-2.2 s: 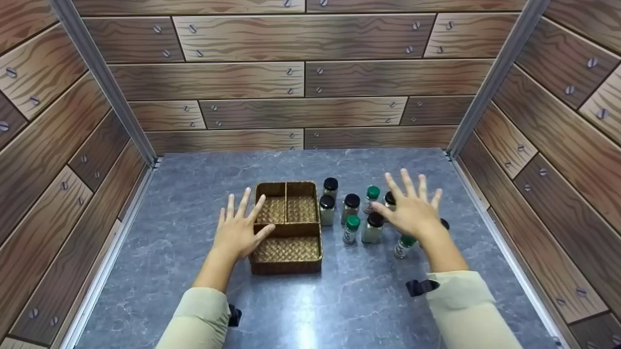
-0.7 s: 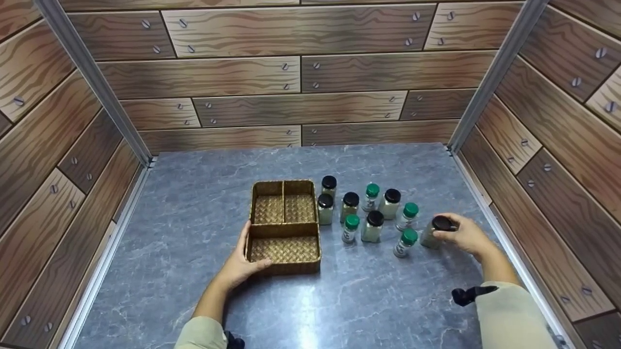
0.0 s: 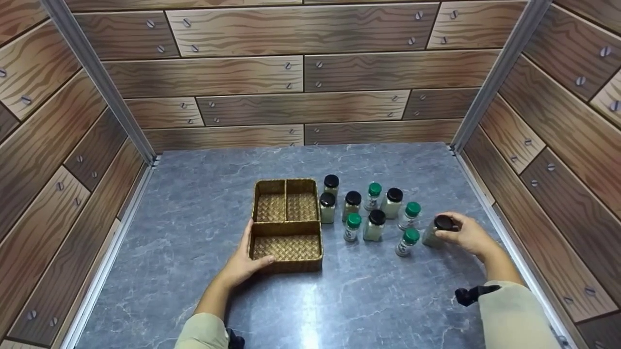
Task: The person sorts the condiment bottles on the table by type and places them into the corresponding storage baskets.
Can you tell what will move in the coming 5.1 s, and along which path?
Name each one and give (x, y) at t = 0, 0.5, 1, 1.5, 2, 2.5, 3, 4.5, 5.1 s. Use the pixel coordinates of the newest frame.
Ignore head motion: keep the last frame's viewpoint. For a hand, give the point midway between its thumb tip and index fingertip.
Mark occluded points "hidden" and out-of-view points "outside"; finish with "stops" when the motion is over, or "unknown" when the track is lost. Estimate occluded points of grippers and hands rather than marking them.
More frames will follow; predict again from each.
black-capped jar of dark spice: (437, 231) (437, 232) (442, 225) (445, 202) (428, 187) (402, 187) (373, 188) (311, 177) (305, 187)
right hand: (441, 229) (443, 227) (444, 219) (447, 196) (432, 183) (408, 183) (379, 183) (317, 175) (311, 183)

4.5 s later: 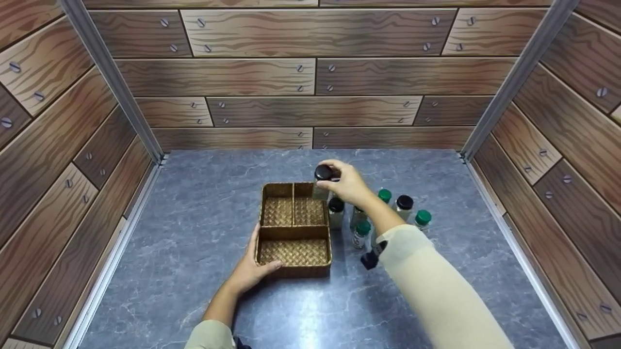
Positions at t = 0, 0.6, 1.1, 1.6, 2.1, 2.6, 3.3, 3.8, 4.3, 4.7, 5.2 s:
black-capped jar of dark spice: (321, 182) (314, 191) (309, 190) stops
right hand: (327, 180) (320, 188) (315, 188) (315, 188) (315, 188) (315, 187) (324, 188) (342, 191) (360, 197) (377, 204) (388, 215)

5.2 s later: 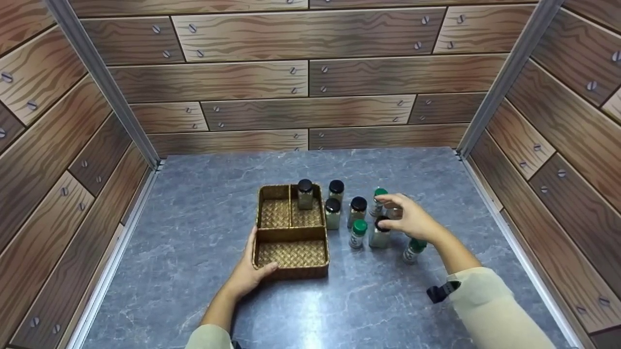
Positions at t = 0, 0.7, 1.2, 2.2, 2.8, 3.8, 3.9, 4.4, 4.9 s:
green-capped bottle with white label: (413, 250) (413, 250) (413, 250) (413, 249) (413, 249) (415, 232) (415, 229) (407, 220) (385, 218)
right hand: (384, 214) (406, 229) (416, 243) (418, 247) (417, 247) (419, 225) (419, 221) (412, 212) (391, 210)

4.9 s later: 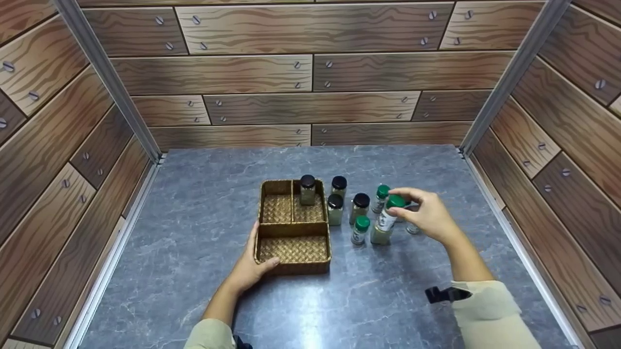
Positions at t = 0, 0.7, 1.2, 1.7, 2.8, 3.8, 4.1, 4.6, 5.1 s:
green-capped bottle with white label: (389, 214) (350, 221) (331, 226) (321, 227) (311, 233) stops
right hand: (394, 206) (355, 215) (336, 221) (326, 221) (316, 228) (313, 231) (314, 230) (314, 231) (320, 228)

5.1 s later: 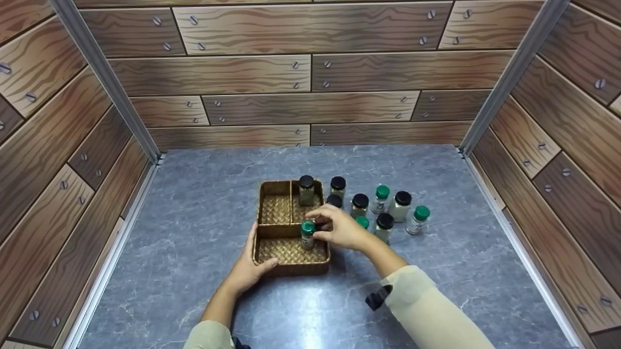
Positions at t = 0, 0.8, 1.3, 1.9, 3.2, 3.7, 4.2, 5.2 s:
black-capped jar of pale spice: (382, 228) (382, 228) (382, 228) (382, 228) (380, 230) (381, 231) (385, 225) (360, 205)
right hand: (318, 229) (350, 223) (372, 217) (384, 219) (386, 224) (387, 225) (389, 218) (367, 198)

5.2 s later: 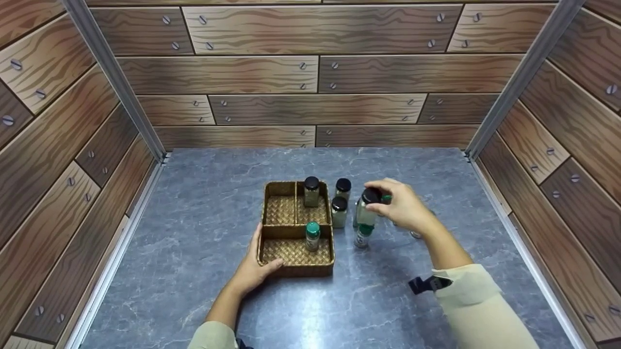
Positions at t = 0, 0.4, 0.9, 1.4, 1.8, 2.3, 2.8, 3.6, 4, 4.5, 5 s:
black-capped jar of pale spice: (367, 207) (348, 198) (320, 199) (295, 194) (286, 195) (284, 194) stops
right hand: (372, 200) (352, 193) (325, 193) (298, 189) (290, 191) (286, 190) (286, 188) (286, 187) (286, 184) (285, 186) (296, 193)

